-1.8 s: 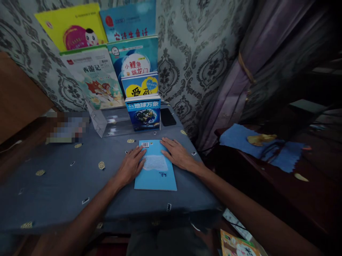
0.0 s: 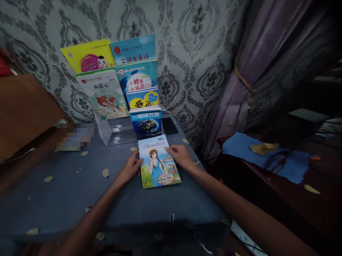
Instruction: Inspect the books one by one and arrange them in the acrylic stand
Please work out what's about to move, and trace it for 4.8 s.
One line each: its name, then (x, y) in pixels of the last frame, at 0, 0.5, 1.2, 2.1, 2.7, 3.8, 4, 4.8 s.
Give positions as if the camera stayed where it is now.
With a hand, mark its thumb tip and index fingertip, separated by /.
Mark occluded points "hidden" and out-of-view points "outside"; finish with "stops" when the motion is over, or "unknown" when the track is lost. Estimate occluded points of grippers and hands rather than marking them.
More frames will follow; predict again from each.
light blue paperback with a girl on the cover: (158, 162) (158, 164) (158, 164) (158, 164) (145, 164) (145, 164) (145, 165) (148, 164)
left hand: (145, 159)/(143, 154) (144, 156)/(147, 151) (145, 157)/(147, 151) (149, 155)/(150, 149) (162, 166)/(156, 157) (162, 164)/(158, 159) (155, 163)/(154, 160) (155, 188)/(155, 171)
right hand: (163, 146)/(170, 155) (149, 154)/(143, 148) (164, 149)/(158, 144) (164, 179)/(160, 167) (169, 151)/(164, 148) (168, 149)/(162, 147) (166, 151)/(162, 150) (159, 152)/(155, 148)

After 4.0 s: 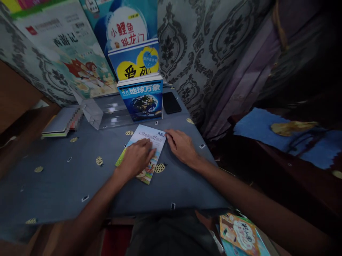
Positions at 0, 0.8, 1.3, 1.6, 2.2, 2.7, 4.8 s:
left hand: (153, 149)/(153, 145) (155, 176)/(154, 158) (151, 170)/(153, 161) (153, 172)/(153, 161) (155, 175)/(153, 161) (156, 176)/(153, 161) (132, 140)/(130, 136)
right hand: (167, 135)/(162, 133) (159, 135)/(153, 130) (160, 143)/(154, 141) (164, 158)/(157, 160) (164, 166)/(155, 164) (157, 131)/(154, 129) (158, 140)/(158, 129)

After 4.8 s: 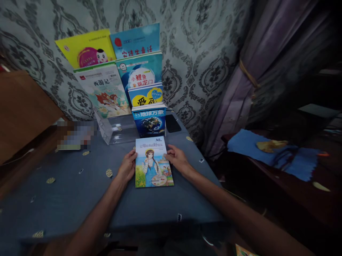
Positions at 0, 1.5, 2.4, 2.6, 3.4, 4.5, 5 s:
light blue paperback with a girl on the cover: (153, 162) (155, 158) (153, 155) (153, 151) stops
left hand: (140, 154)/(139, 150) (143, 154)/(145, 143) (143, 156)/(143, 141) (142, 154)/(141, 139) (141, 155)/(141, 147) unknown
right hand: (163, 155)/(163, 145) (164, 146)/(163, 143) (166, 147)/(164, 141) (167, 146)/(165, 138) (165, 154)/(162, 147) (169, 149)/(162, 150) (169, 149)/(162, 150)

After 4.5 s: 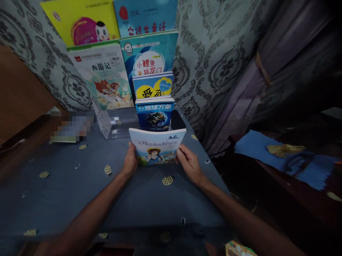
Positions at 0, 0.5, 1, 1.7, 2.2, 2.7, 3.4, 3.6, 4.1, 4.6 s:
light blue paperback with a girl on the cover: (157, 147) (157, 148) (157, 147) (158, 148) (154, 143) (141, 136) (120, 128) (116, 123) (100, 103) (102, 104)
right hand: (176, 150)/(168, 150) (177, 149)/(168, 150) (176, 150)/(168, 149) (177, 150)/(171, 148) (169, 137)/(166, 136) (155, 135)/(153, 134) (134, 133)/(133, 134) (130, 129)/(129, 130) (119, 105)/(116, 104) (114, 104)/(115, 104)

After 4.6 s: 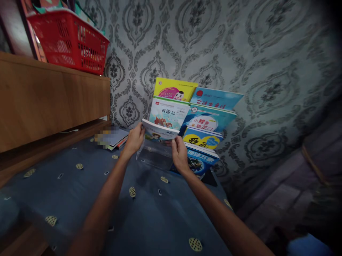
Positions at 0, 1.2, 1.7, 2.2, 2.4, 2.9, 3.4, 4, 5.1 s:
left hand: (143, 129)/(146, 128) (147, 133)/(147, 128) (155, 109)/(154, 106) (157, 112)/(157, 109) (156, 112)/(156, 109) (155, 111)/(155, 110) (154, 113)/(154, 113) (146, 119)/(145, 121) (147, 126)/(145, 125)

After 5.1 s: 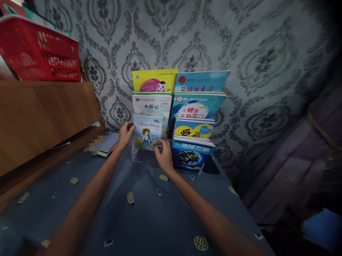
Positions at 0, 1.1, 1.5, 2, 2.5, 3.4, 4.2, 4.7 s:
thin grey notebook: (106, 143) (106, 143) (106, 143) (106, 143) (105, 147) (110, 160) (109, 164) (120, 187)
left hand: (135, 126)/(134, 126) (115, 150)/(112, 146) (112, 151)/(108, 150) (108, 155)/(105, 155) (107, 155)/(105, 154) (111, 155)/(109, 158) (111, 176)/(107, 166) (111, 180)/(111, 176)
right hand: (156, 147)/(155, 140) (151, 186)/(145, 183) (152, 186)/(147, 187) stops

